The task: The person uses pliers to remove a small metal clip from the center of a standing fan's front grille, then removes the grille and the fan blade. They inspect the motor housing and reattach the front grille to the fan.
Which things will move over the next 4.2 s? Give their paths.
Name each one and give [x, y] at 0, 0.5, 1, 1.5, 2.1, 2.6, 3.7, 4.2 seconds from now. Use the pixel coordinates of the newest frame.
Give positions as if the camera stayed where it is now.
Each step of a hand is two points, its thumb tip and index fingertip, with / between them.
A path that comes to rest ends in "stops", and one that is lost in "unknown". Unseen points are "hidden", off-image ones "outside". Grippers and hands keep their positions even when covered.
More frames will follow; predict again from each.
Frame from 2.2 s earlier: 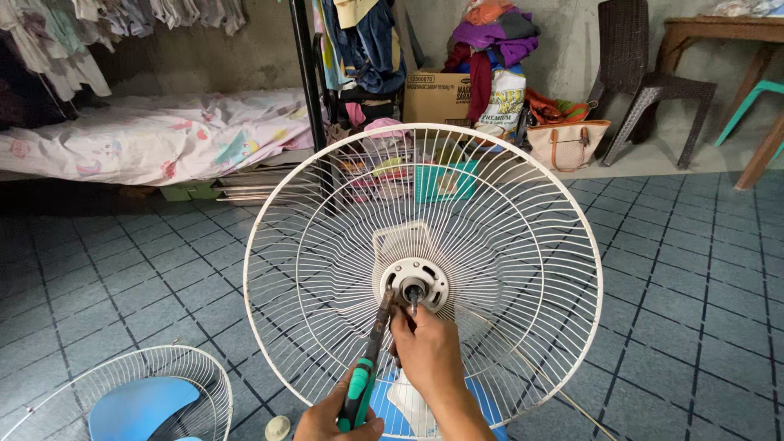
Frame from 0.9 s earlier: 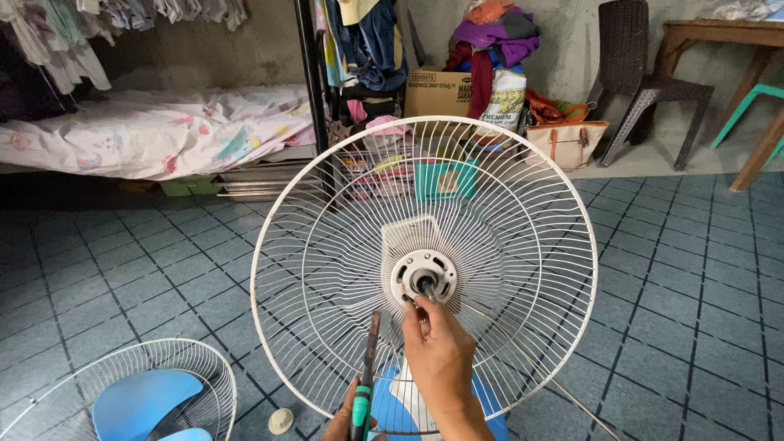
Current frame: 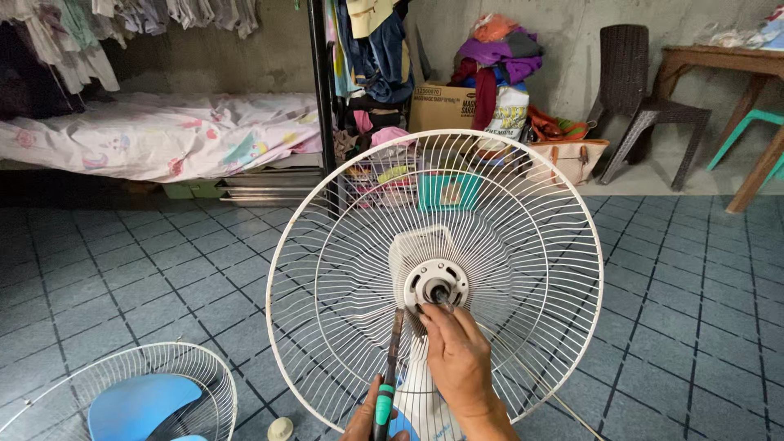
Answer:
green-handled pliers: [388, 382] [391, 382] [390, 382] [379, 379] [375, 375] [373, 374] [370, 367] [369, 367]
left hand: [402, 423]/[378, 374] [402, 419]/[379, 376] [403, 420]/[375, 375] [396, 421]/[365, 372] [388, 411]/[363, 373] [391, 412]/[361, 373] [380, 412]/[354, 357] [380, 408]/[353, 358]
right hand: [425, 318]/[425, 303] [422, 308]/[426, 301] [415, 313]/[412, 304] [421, 310]/[420, 299] [424, 308]/[425, 304] [412, 302]/[409, 324] [397, 329]/[416, 308] [418, 314]/[420, 307]

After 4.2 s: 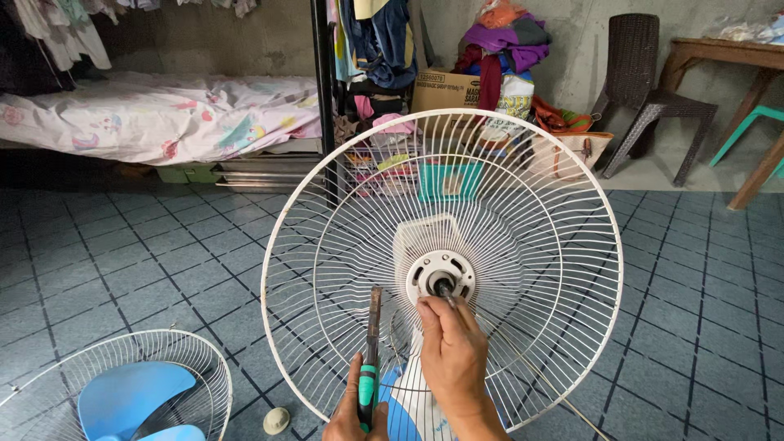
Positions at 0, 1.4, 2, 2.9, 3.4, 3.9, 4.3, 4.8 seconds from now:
green-handled pliers: [370, 361] [356, 357] [294, 404] [310, 437] outside [521, 440] outside outside
left hand: [381, 404]/[354, 352] [370, 402]/[346, 355] outside/[320, 424] outside outside outside outside outside
right hand: [425, 308]/[427, 301] outside/[401, 440] outside [451, 439]/outside [524, 436]/outside [541, 435]/outside [518, 436]/outside [431, 414]/[433, 412]

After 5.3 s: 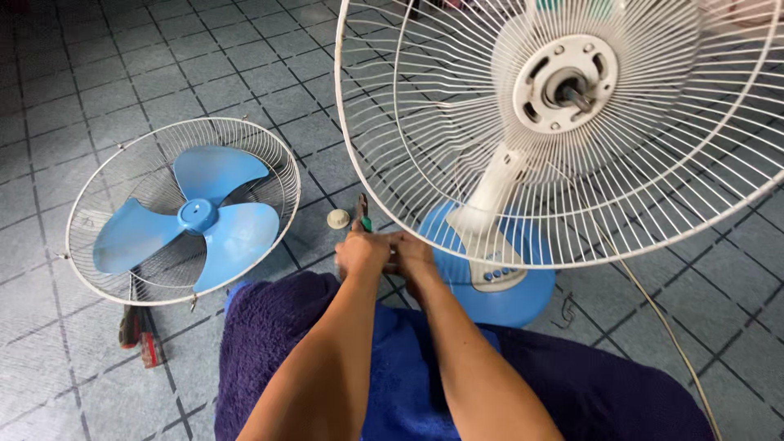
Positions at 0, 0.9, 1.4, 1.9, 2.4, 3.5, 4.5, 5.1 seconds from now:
green-handled pliers: [364, 222] [366, 248] stops
white wire rear fan grille with hub plate: [565, 85] [565, 85] [565, 85] [565, 85] [552, 99] [568, 101] [586, 112] [520, 67]
left hand: [390, 232]/[361, 225] [424, 256]/[420, 242] [483, 228]/[468, 217] [504, 129]/[481, 59] [374, 105]/[346, 85] [360, 90]/[378, 100] [365, 86]/[388, 98] [296, 90]/[316, 100]
right hand: [387, 237]/[382, 241] [445, 250]/[435, 244] [513, 240]/[511, 235] [554, 105]/[601, 63] [552, 115]/[593, 82] [585, 106]/[603, 87] [602, 132]/[624, 115] [579, 123]/[610, 92]

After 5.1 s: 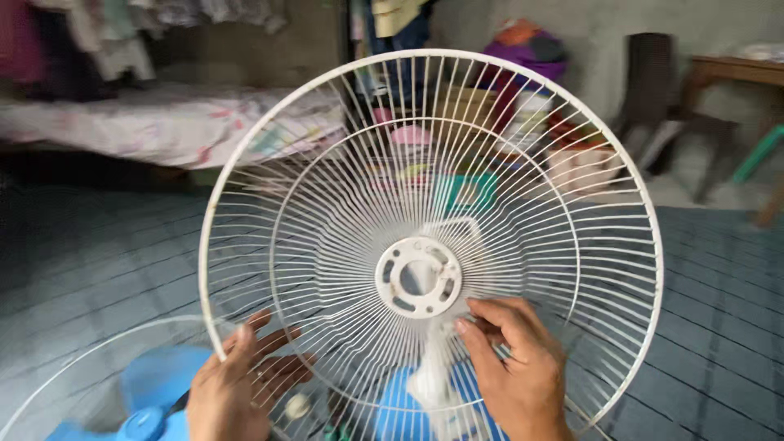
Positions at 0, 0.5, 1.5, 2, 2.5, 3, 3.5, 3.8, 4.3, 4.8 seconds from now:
white wire rear fan grille with hub plate: [419, 277] [289, 290] [42, 421] outside outside [84, 438] [100, 436] [171, 366] stops
left hand: [246, 323]/[264, 321] [77, 406]/[128, 389] outside outside outside outside outside outside outside outside
right hand: [462, 324]/[474, 301] [295, 327]/[312, 290] outside/[146, 401] outside outside outside outside outside outside outside

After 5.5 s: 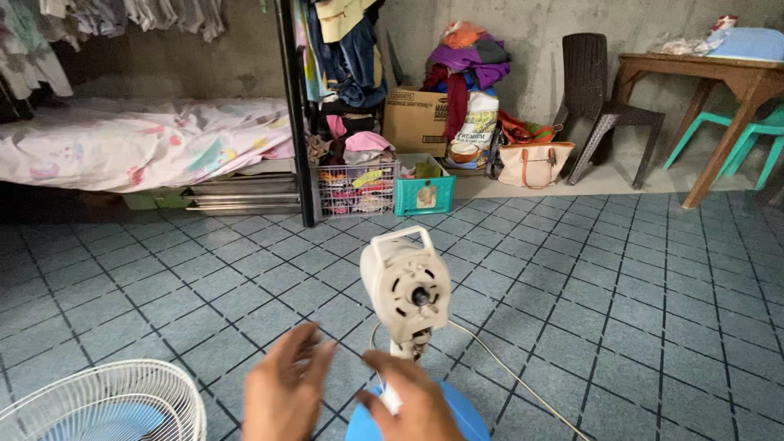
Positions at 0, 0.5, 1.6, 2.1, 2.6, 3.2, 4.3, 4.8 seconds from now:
left hand: [330, 347]/[314, 327] [412, 317]/[375, 283] [423, 312]/[391, 293] [422, 323]/[386, 287] [390, 281]/[384, 277] [408, 315]/[379, 266] [406, 317]/[376, 274] [403, 318]/[375, 275]
right hand: [362, 396]/[368, 358] [430, 331]/[477, 263] [437, 303]/[450, 286] [456, 311]/[456, 292] [451, 317]/[454, 295] [446, 318]/[451, 292] [415, 264]/[439, 226] [464, 225]/[464, 225]

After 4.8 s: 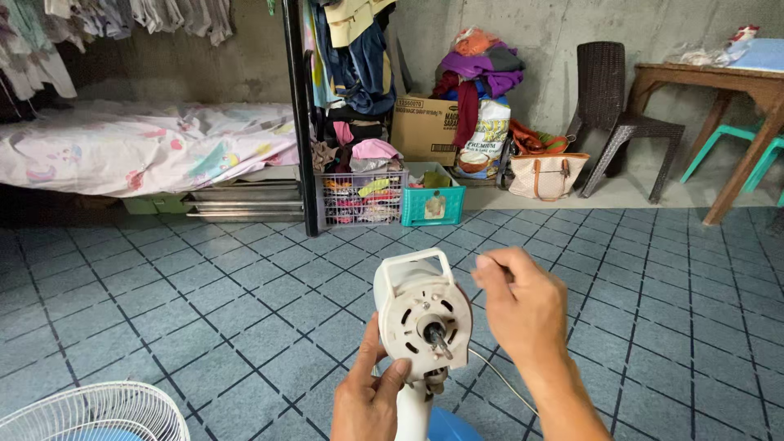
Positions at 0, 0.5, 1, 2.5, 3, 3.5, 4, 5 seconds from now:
left hand: [406, 361]/[376, 309] [408, 361]/[377, 310] [406, 365]/[376, 310] [420, 370]/[371, 314] stops
right hand: [477, 263]/[477, 263] [441, 305]/[437, 298] [426, 312]/[430, 303] [446, 352]/[453, 329] [443, 344]/[449, 326] [457, 342]/[462, 336] [509, 339]/[515, 336] [467, 346]/[472, 328]

